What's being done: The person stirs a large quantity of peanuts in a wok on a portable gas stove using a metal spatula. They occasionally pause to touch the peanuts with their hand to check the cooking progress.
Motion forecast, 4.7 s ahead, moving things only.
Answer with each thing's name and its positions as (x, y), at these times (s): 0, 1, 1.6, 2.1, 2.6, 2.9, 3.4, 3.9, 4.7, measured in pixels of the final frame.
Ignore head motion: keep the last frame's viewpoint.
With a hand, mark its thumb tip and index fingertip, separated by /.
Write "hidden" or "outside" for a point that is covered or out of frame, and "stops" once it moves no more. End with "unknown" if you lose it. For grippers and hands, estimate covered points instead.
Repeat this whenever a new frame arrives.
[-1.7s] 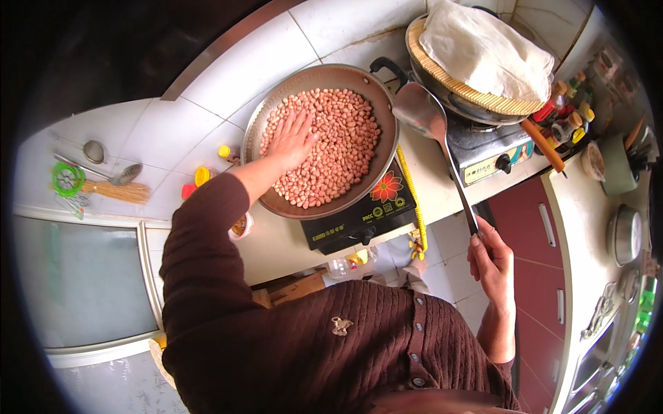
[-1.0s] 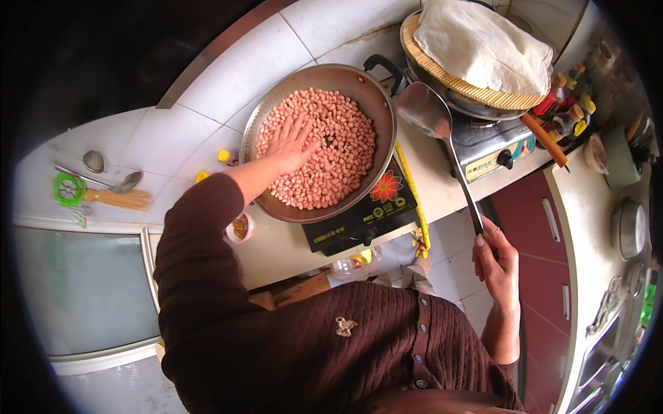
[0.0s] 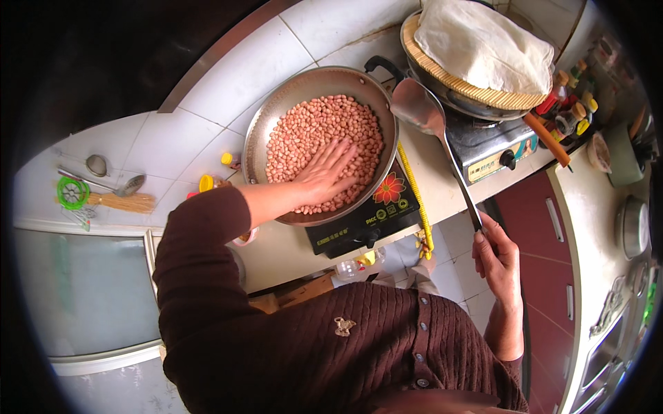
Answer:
metal spatula: (444, 141) (454, 146) (453, 145) (453, 141) (406, 104) (364, 114) (386, 105) (388, 137) (346, 130)
pile of peanuts: (323, 151) (323, 148) (322, 150) (320, 148) (317, 150) (317, 150) (317, 150) (317, 150) (310, 149)
left hand: (354, 176)/(352, 142) (336, 127)/(333, 102) (356, 143)/(355, 114) (341, 161)/(338, 135) (319, 257)/(325, 247) (339, 283)/(338, 272) (346, 281)/(347, 275) (349, 281)/(353, 274) (352, 280)/(355, 272)
right hand: (478, 237)/(478, 214) (483, 239)/(484, 218) (483, 240)/(483, 218) (484, 237)/(484, 214) (462, 211)/(458, 187) (458, 165)/(440, 126) (439, 93)/(427, 84) (431, 111)/(427, 105) (381, 146)/(381, 140)

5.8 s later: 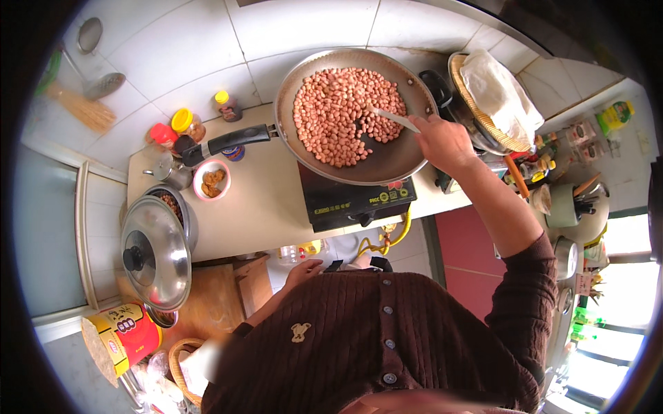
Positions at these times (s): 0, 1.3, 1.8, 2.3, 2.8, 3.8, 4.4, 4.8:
metal spatula: (390, 116) (374, 111) (441, 138) (393, 116) (428, 108) (358, 119) (406, 112) (405, 131)
right hand: (420, 135)/(413, 119) (423, 135)/(413, 116) (490, 147)/(487, 142) (425, 132)/(420, 121) (486, 135)/(476, 114) (395, 128)/(391, 117) (433, 149)/(425, 128) (445, 167)/(432, 138)

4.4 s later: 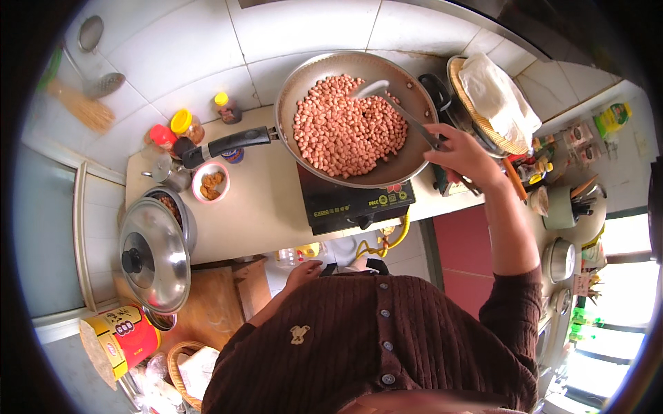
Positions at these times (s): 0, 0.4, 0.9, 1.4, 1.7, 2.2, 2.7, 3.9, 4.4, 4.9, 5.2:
metal spatula: (406, 115) (405, 134) (380, 117) (410, 141) (398, 162) (384, 120) (380, 124) (409, 121) (410, 158) (409, 139) (368, 121)
right hand: (432, 153)/(425, 131) (444, 169)/(432, 141) (414, 152)/(404, 127) (462, 174)/(446, 147) (454, 196)/(435, 169) (422, 152)/(413, 130) (418, 156)/(409, 133) (436, 163)/(430, 148) (466, 195)/(450, 173) (462, 169)/(446, 146) (413, 149)/(402, 131)

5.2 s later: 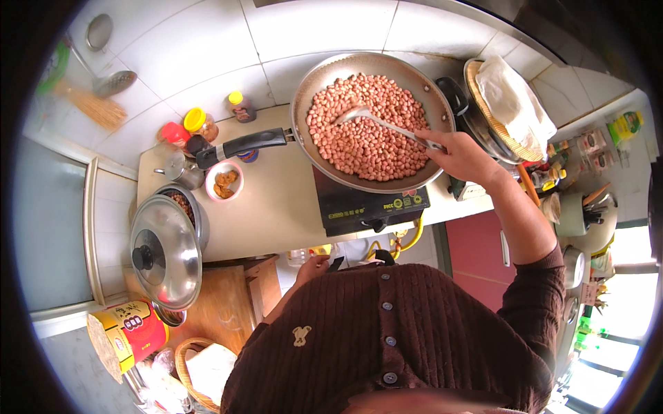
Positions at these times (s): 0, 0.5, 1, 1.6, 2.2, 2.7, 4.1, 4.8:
metal spatula: (385, 124) (382, 132) (454, 143) (379, 126) (394, 160) (427, 141) (375, 113) (432, 176)
right hand: (430, 154)/(419, 135) (421, 166)/(411, 145) (509, 182)/(497, 157) (441, 153)/(424, 130) (462, 199)/(448, 172) (477, 176)/(466, 160) (417, 144)/(408, 125) (485, 219)/(475, 195)

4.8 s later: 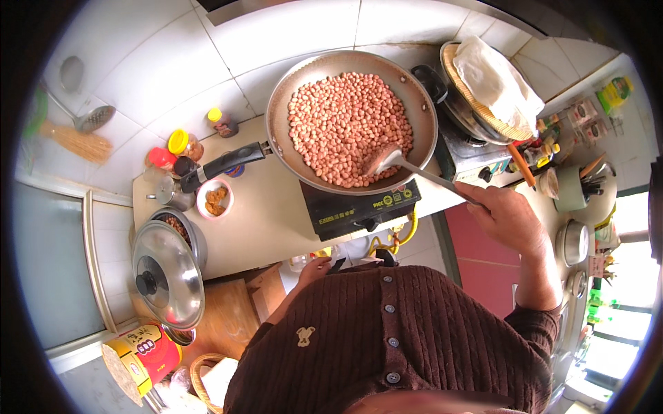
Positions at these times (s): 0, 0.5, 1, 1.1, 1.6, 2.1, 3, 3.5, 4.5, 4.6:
metal spatula: (416, 170) (381, 108) (419, 172) (410, 181) (417, 108) (365, 180) (385, 135) (396, 119) (411, 121) (402, 112)
left hand: (329, 264)/(330, 258) (327, 267)/(326, 260) (331, 263)/(332, 257) (331, 264)/(332, 258) (330, 266)/(329, 260) (312, 246)/(318, 246) (337, 256)/(339, 257) (375, 247)/(376, 250) (382, 205)/(396, 204) (383, 206)/(397, 205)
right hand: (476, 208)/(463, 185) (425, 141)/(415, 122) (483, 216)/(471, 193) (475, 220)/(461, 197) (456, 148)/(448, 135) (428, 222)/(412, 202) (430, 187)/(425, 164) (435, 179)/(430, 155) (448, 153)/(442, 131) (450, 152)/(444, 130)

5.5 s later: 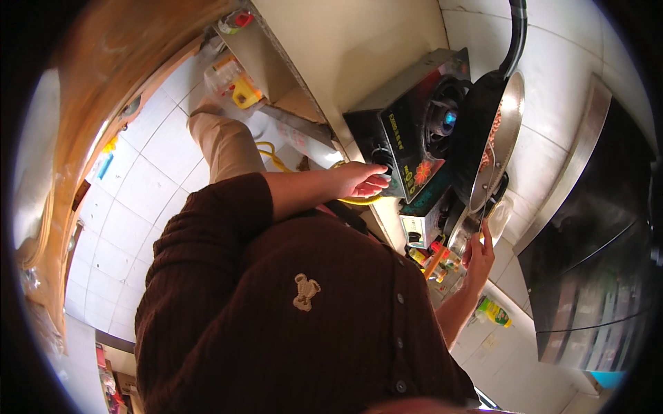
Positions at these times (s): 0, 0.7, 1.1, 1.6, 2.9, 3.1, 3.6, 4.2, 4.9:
metal spatula: (490, 186) (489, 187) (477, 168) (488, 180) (484, 216) (488, 192) (498, 170) (491, 164) (478, 197)
pile of peanuts: (491, 138) (491, 138) (491, 138) (500, 140) (529, 162) (523, 159) (501, 142) (511, 152) (526, 169)
left hand: (386, 168)/(387, 179) (387, 166)/(387, 179) (359, 168)/(359, 178) (321, 137)/(317, 148) (310, 126)/(285, 131) (310, 124)/(284, 133) (311, 133)/(284, 146) (306, 137)/(278, 148) (298, 140)/(292, 146)
right hand: (475, 234)/(483, 221) (475, 238)/(482, 224) (469, 228)/(477, 210) (473, 232)/(482, 219) (477, 270)/(486, 251) (480, 244)/(486, 226) (479, 207)/(487, 196) (475, 211)/(483, 195) (460, 259)/(468, 237)

